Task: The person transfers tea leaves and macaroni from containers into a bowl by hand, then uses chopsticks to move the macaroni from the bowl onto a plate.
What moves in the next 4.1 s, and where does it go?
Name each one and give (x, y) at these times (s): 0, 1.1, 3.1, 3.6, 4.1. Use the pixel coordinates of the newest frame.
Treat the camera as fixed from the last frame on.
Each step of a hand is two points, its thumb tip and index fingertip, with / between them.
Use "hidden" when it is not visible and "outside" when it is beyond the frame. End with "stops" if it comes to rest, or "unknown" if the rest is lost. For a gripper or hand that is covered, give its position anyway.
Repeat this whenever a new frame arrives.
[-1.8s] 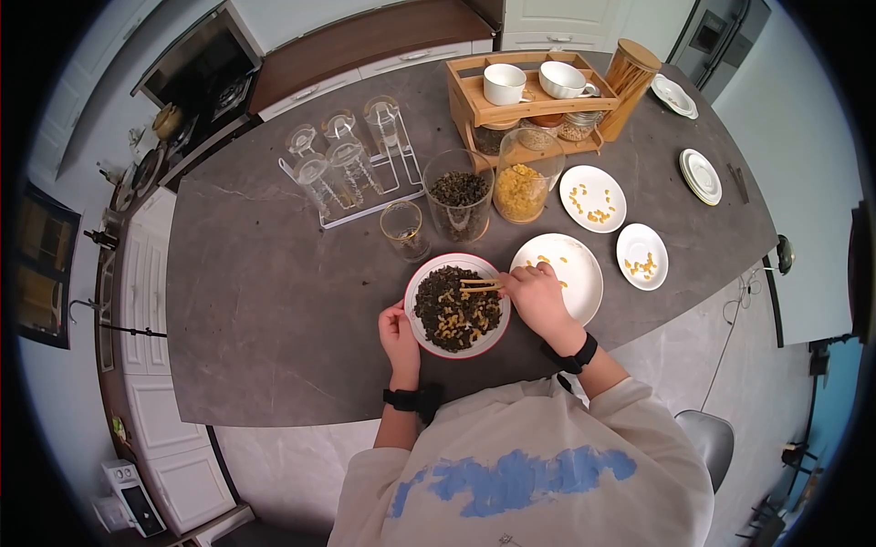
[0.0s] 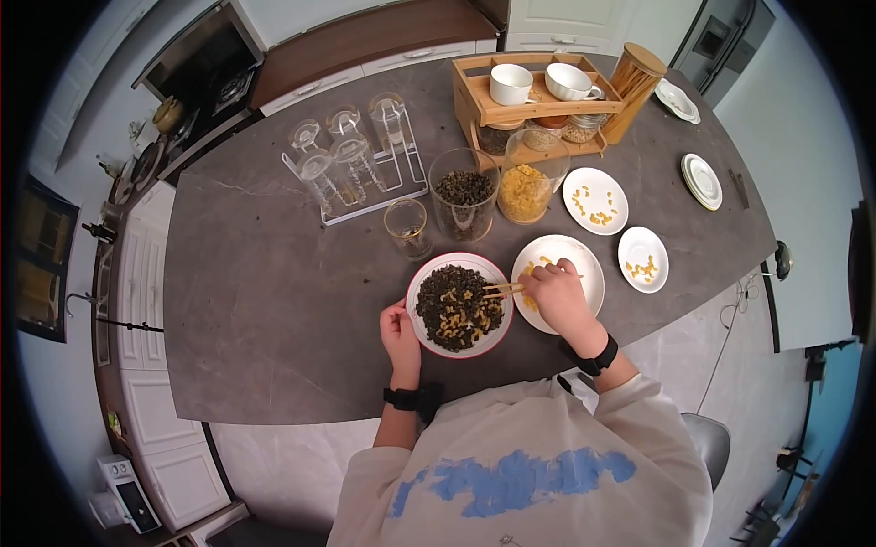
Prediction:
pair of wooden chopsticks: (508, 289) (504, 287) (504, 292) (487, 293) (485, 290)
right hand: (532, 290)/(529, 286) (525, 290)/(521, 284) (526, 299)/(525, 289) (508, 298)/(509, 292) (504, 295)/(503, 287)

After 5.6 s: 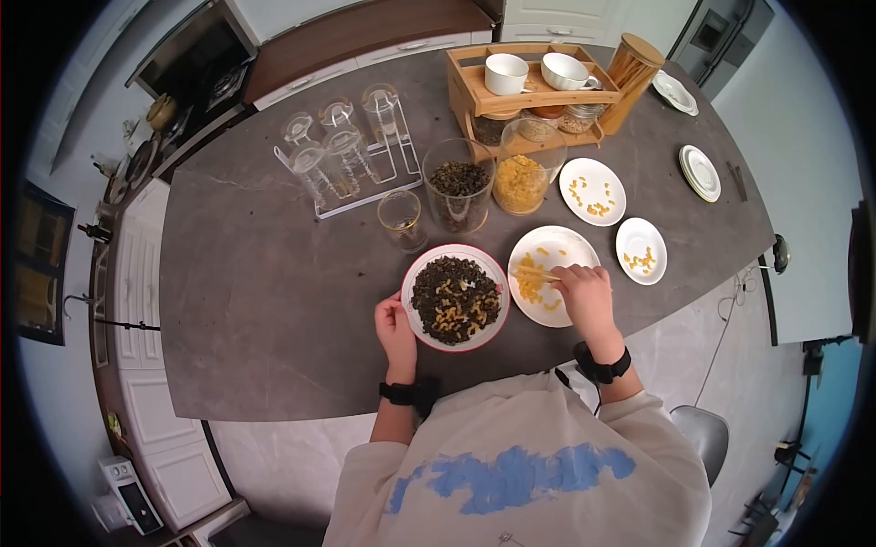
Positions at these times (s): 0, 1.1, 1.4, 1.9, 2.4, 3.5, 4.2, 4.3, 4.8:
pair of wooden chopsticks: (542, 275) (480, 279) (481, 279) (483, 285) (523, 278) (478, 307) (487, 299) (490, 298) (485, 306)
right hand: (556, 286)/(556, 274) (502, 282)/(502, 278) (503, 282)/(502, 277) (506, 285)/(502, 284) (542, 286)/(542, 277) (499, 311)/(495, 302) (512, 303)/(507, 293) (515, 302)/(511, 291) (507, 310)/(503, 301)

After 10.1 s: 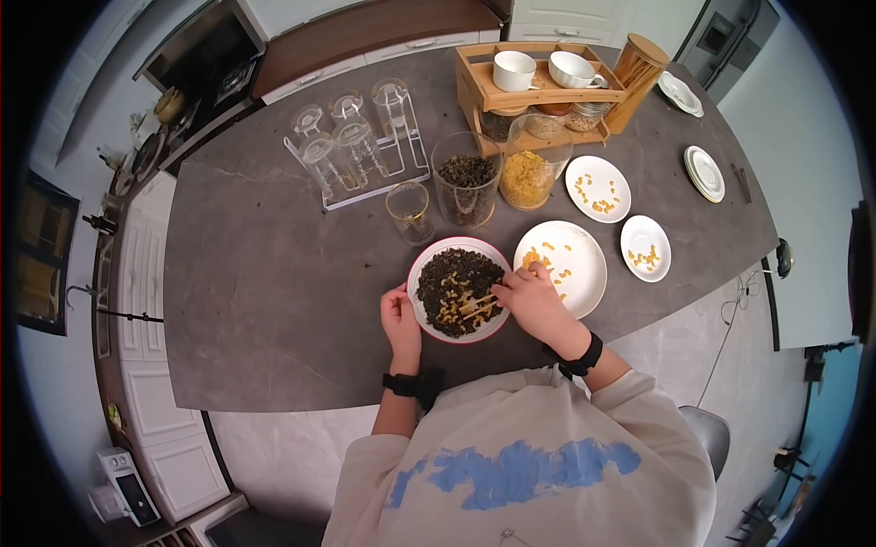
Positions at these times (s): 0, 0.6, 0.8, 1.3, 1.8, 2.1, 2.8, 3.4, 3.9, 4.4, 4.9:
pair of wooden chopsticks: (486, 301) (489, 295) (487, 295) (487, 295) (487, 298) (489, 302) (492, 300) (554, 275) (547, 270) (477, 275) (474, 276)
right hand: (505, 300)/(500, 295) (508, 296)/(505, 290) (507, 295)/(503, 291) (508, 293)/(504, 288) (506, 296)/(502, 291) (507, 300)/(503, 293) (514, 299)/(508, 291) (570, 283)/(569, 274) (562, 280)/(561, 268) (499, 278)/(494, 266) (494, 277)/(493, 269)

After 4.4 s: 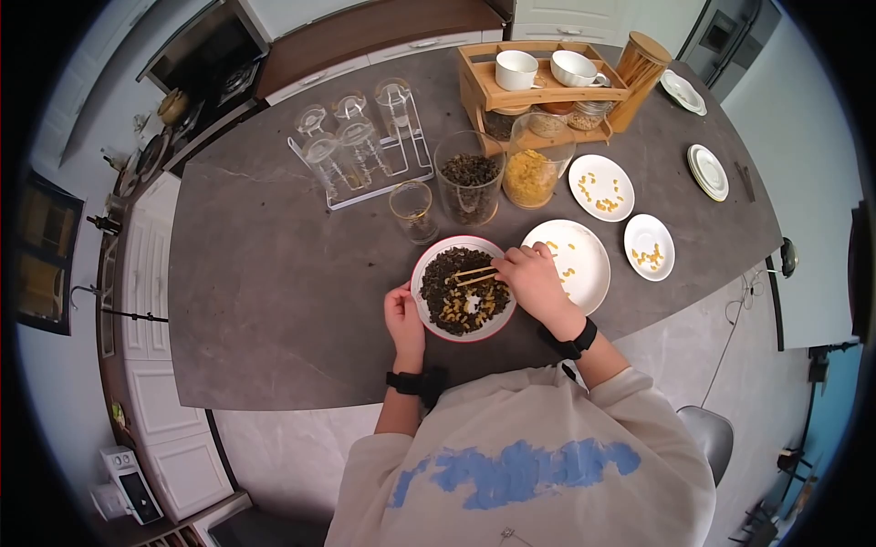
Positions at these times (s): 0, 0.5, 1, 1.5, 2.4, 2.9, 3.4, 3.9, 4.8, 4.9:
pair of wooden chopsticks: (480, 273) (478, 275) (473, 278) (523, 264) (504, 270) (475, 269) (472, 269) (481, 273) (555, 254) (532, 260)
right hand: (502, 276)/(498, 264) (498, 276)/(496, 268) (494, 279)/(491, 269) (542, 270)/(542, 262) (526, 275)/(523, 264) (495, 272)/(495, 263) (493, 272)/(492, 263) (501, 274)/(500, 268) (570, 267)/(571, 254) (549, 271)/(548, 257)

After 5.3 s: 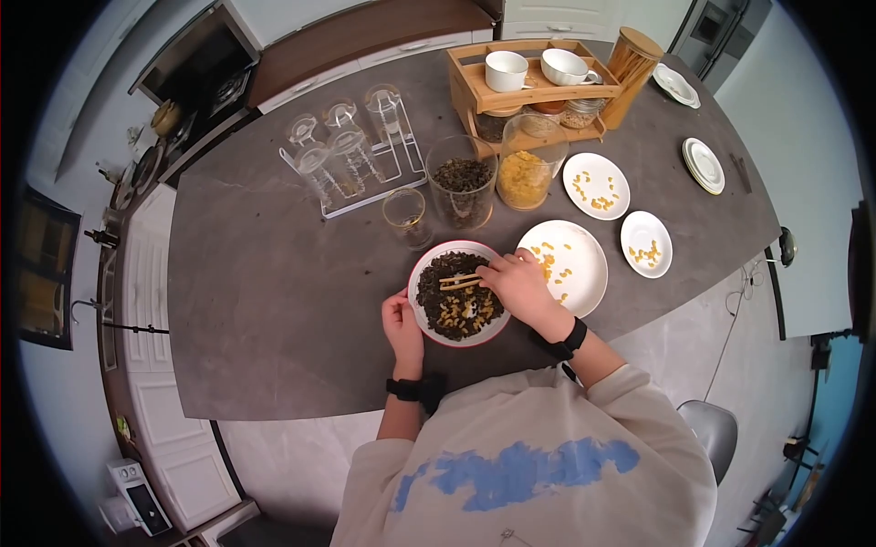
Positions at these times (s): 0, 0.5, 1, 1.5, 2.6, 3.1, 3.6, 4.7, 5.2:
pair of wooden chopsticks: (465, 280) (470, 279) (471, 278) (471, 279) (533, 272) (551, 270) (489, 284) (463, 286) (484, 284)
right hand: (487, 284)/(483, 273) (490, 283)/(486, 272) (491, 283)/(489, 272) (489, 283)/(487, 273) (551, 282)/(551, 269) (565, 280)/(566, 268) (511, 290)/(510, 277) (482, 287)/(486, 286) (504, 287)/(505, 285)

